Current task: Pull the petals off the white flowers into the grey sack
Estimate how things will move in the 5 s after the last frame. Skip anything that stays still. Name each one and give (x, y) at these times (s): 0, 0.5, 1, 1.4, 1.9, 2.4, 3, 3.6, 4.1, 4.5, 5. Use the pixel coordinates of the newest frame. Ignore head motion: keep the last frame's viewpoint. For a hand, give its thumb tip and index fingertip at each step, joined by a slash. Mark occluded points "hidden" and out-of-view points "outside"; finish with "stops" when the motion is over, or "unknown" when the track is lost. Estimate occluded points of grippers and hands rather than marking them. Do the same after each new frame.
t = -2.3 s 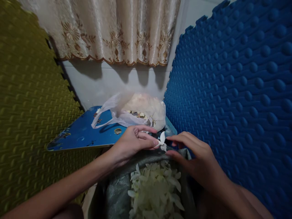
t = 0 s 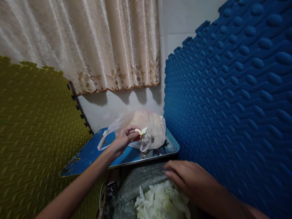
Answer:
white flower: (142, 132) (160, 159) (160, 164) (161, 158) (159, 163) (160, 159) (158, 160) (157, 163) (159, 169) (155, 158) (155, 163)
left hand: (143, 132)/(141, 131) (161, 157)/(156, 155) (152, 177)/(162, 172) (163, 180)/(158, 142) (162, 178)/(162, 159) (161, 167)/(160, 162) (156, 165)/(158, 152) (155, 166)/(158, 157) (152, 171)/(156, 173) (154, 161)/(154, 153) (151, 161)/(158, 164)
right hand: (168, 172)/(166, 173) (158, 157)/(163, 158) (155, 160)/(162, 167) (161, 152)/(166, 162) (158, 157)/(161, 165) (158, 156)/(160, 164) (164, 156)/(158, 153) (155, 163)/(151, 153) (154, 170)/(154, 160) (154, 165)/(153, 152) (155, 169)/(152, 157)

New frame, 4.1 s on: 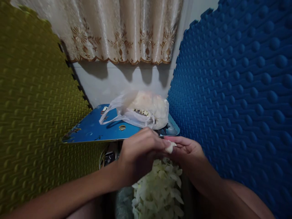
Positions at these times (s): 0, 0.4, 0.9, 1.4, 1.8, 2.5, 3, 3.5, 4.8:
white flower: (170, 147) (162, 137) (163, 141) (167, 139) (174, 135) (168, 146) (169, 140) (166, 141) (171, 135)
left hand: (162, 148)/(169, 150) (162, 139)/(160, 133) (159, 139)/(167, 142) (151, 137)/(158, 140) (158, 141)/(157, 132) (168, 149)/(170, 147) (163, 160)/(164, 156) (166, 146)/(169, 139) (160, 132)/(159, 135)
right hand: (164, 147)/(162, 138) (162, 143)/(160, 131) (163, 146)/(159, 136) (171, 137)/(167, 134) (177, 134)/(174, 131) (166, 145)/(172, 143) (171, 138)/(170, 135) (167, 141)/(169, 140) (177, 134)/(174, 132)

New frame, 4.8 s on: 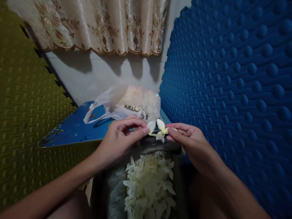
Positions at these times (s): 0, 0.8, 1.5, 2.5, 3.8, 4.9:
white flower: (162, 131) (161, 130) (160, 137) (158, 140) (165, 135) (163, 134)
left hand: (149, 129)/(148, 132) (161, 136)/(160, 136) (165, 146)/(166, 137) (159, 147)/(166, 140) (149, 135)/(150, 141) (159, 138)/(148, 148)
right hand: (167, 129)/(165, 127) (163, 136)/(164, 133) (158, 134)/(172, 140) (159, 143)/(162, 136) (166, 131)/(165, 130) (164, 133)/(165, 131)

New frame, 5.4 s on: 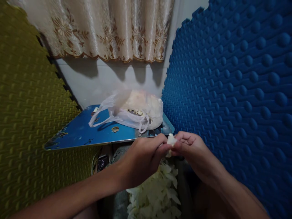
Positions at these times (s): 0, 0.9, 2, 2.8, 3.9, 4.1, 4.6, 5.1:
white flower: (171, 142) (174, 143) (171, 148) (177, 144) (171, 139) (172, 139) (183, 153) (169, 141)
left hand: (169, 146)/(166, 153) (171, 152)/(170, 136) (167, 146)/(167, 143) (166, 166)/(162, 157) (150, 126)/(150, 128) (147, 126)/(148, 131) (179, 149)/(176, 144) (166, 134)/(167, 138)
right hand: (170, 143)/(172, 144) (170, 136)/(176, 142) (166, 144)/(176, 150) (174, 135)/(180, 141) (175, 139)/(173, 136) (175, 139)/(175, 133) (172, 140)/(177, 140) (172, 144)/(172, 137)

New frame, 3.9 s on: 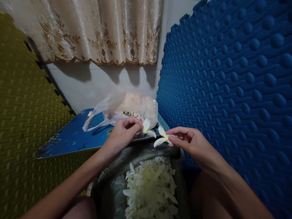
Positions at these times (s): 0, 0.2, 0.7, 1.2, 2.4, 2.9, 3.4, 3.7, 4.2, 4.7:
white flower: (163, 137) (165, 138) (175, 151) (162, 140) hidden hidden hidden hidden hidden hidden
white flower: hidden hidden hidden hidden hidden hidden (135, 114) (129, 116) (139, 131) (139, 128)
left hand: (144, 126)/(143, 129) (141, 127)/(141, 132) (171, 147)/(168, 142) (159, 133)/(160, 138) (139, 118)/(137, 117) (140, 116)/(139, 113) (135, 114)/(134, 112) (129, 117)/(128, 114) (128, 147)/(137, 135) (133, 145)/(139, 135)
right hand: (167, 137)/(166, 135) (167, 138)/(167, 132) (164, 139)/(170, 138) (165, 143)/(165, 136) (173, 127)/(172, 140) (174, 131)/(172, 134) (170, 133)/(169, 138) (151, 132)/(154, 135) (139, 125)/(136, 125) (138, 134)/(141, 123)

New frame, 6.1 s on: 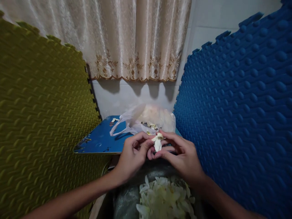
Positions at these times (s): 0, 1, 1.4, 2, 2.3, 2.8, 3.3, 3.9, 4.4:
white flower: (158, 142) (156, 146) (159, 152) (163, 142) (164, 144) (168, 141) (166, 142) (178, 138) (177, 146)
left hand: (157, 139)/(157, 143) (147, 147)/(150, 155) (157, 156)/(156, 156) (159, 143)/(162, 148) (158, 149)/(153, 155) (162, 147)/(156, 150) (167, 148)/(166, 144) (159, 135)/(157, 136) (162, 141)/(161, 134)
right hand: (155, 153)/(157, 134) (157, 146)/(156, 145) (156, 147)/(160, 150) (163, 141)/(166, 132) (163, 143)/(165, 135) (167, 136)/(167, 133) (165, 143)/(171, 134) (178, 131)/(176, 127) (162, 151)/(159, 140)

